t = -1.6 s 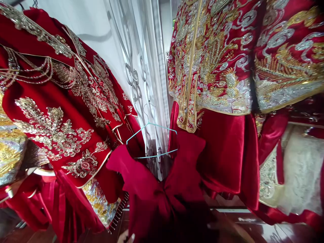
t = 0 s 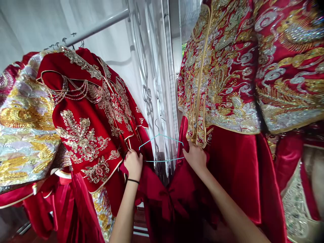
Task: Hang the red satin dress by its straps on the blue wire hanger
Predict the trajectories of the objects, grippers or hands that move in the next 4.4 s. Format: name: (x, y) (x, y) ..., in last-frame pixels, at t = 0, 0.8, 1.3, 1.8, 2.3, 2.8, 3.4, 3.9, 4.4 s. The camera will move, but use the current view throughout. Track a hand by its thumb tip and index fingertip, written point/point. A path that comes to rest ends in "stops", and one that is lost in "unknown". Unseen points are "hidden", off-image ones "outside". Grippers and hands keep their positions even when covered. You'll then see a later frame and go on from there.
red satin dress: (168, 202) (167, 199) (171, 225) (173, 242) (171, 227) (169, 210) (167, 199) (167, 192) (166, 191)
left hand: (140, 153)/(134, 153) (124, 156)/(125, 158) (130, 205)/(130, 208) (129, 215)/(132, 214) unknown
right hand: (185, 148)/(189, 142) (206, 148)/(204, 150) (207, 194)/(203, 191) (208, 203)/(207, 207) unknown

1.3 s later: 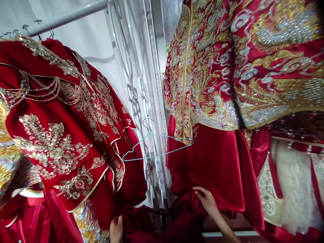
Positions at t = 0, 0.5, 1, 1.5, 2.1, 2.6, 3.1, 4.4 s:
red satin dress: (165, 229) outside (164, 233) (161, 216) (158, 205) (158, 197) (158, 196) (160, 208)
left hand: (121, 216)/(120, 220) (120, 227)/(123, 226) unknown
right hand: (196, 191)/(193, 188) (198, 200)/(198, 204) unknown

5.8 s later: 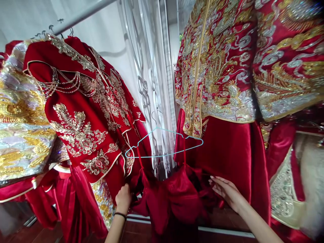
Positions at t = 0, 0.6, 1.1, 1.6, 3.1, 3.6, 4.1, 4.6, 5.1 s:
red satin dress: (168, 206) (168, 201) (172, 198) (168, 187) (168, 182) (169, 185) (167, 184) (164, 180) (163, 177)
left hand: (131, 191)/(128, 186) (127, 176)/(128, 174) (126, 184)/(121, 173) (122, 155)/(121, 153) (132, 151)/(131, 146) (127, 159)/(127, 159) (129, 158)/(126, 158) (120, 153)/(124, 153) (118, 150)/(125, 148)
right hand: (211, 176)/(212, 176) (205, 168)/(202, 164) (206, 158)/(203, 156) (205, 141)/(203, 140) (200, 139)/(195, 131) unknown

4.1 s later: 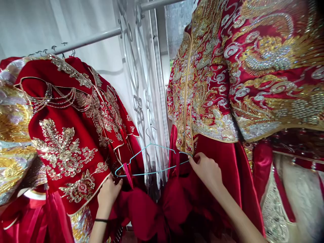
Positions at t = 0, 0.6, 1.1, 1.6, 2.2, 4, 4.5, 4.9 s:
red satin dress: (162, 213) (159, 207) (158, 203) (156, 206) (157, 207) (165, 231) (161, 219) (162, 219)
left hand: (121, 180)/(116, 180) (111, 175)/(115, 174) (109, 170)/(116, 168) (122, 155)/(124, 154) (128, 154)/(132, 151) outside (122, 212)/(121, 209) (129, 164)/(126, 165)
right hand: (191, 161)/(194, 161) (194, 157)/(191, 158) (195, 157)/(187, 154) (176, 149)/(174, 152) (171, 154)/(173, 158) (203, 237)/(204, 240) (199, 206)/(198, 210) (175, 157)/(178, 153)

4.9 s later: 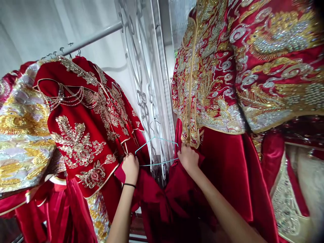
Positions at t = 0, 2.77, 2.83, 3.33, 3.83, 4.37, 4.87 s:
red satin dress: (166, 204) hidden hidden hidden (161, 206) (156, 204) (151, 194)

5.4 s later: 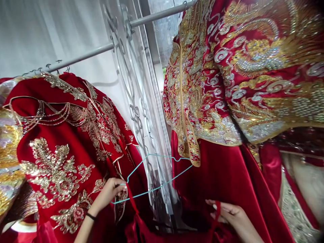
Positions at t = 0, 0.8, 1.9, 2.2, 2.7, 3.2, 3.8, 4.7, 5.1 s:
red satin dress: (170, 236) (169, 233) outside outside outside outside outside outside (168, 228)
left hand: (130, 186)/(126, 194) (122, 179)/(120, 185) (129, 182)/(129, 185) (123, 224)/(124, 229) outside unknown

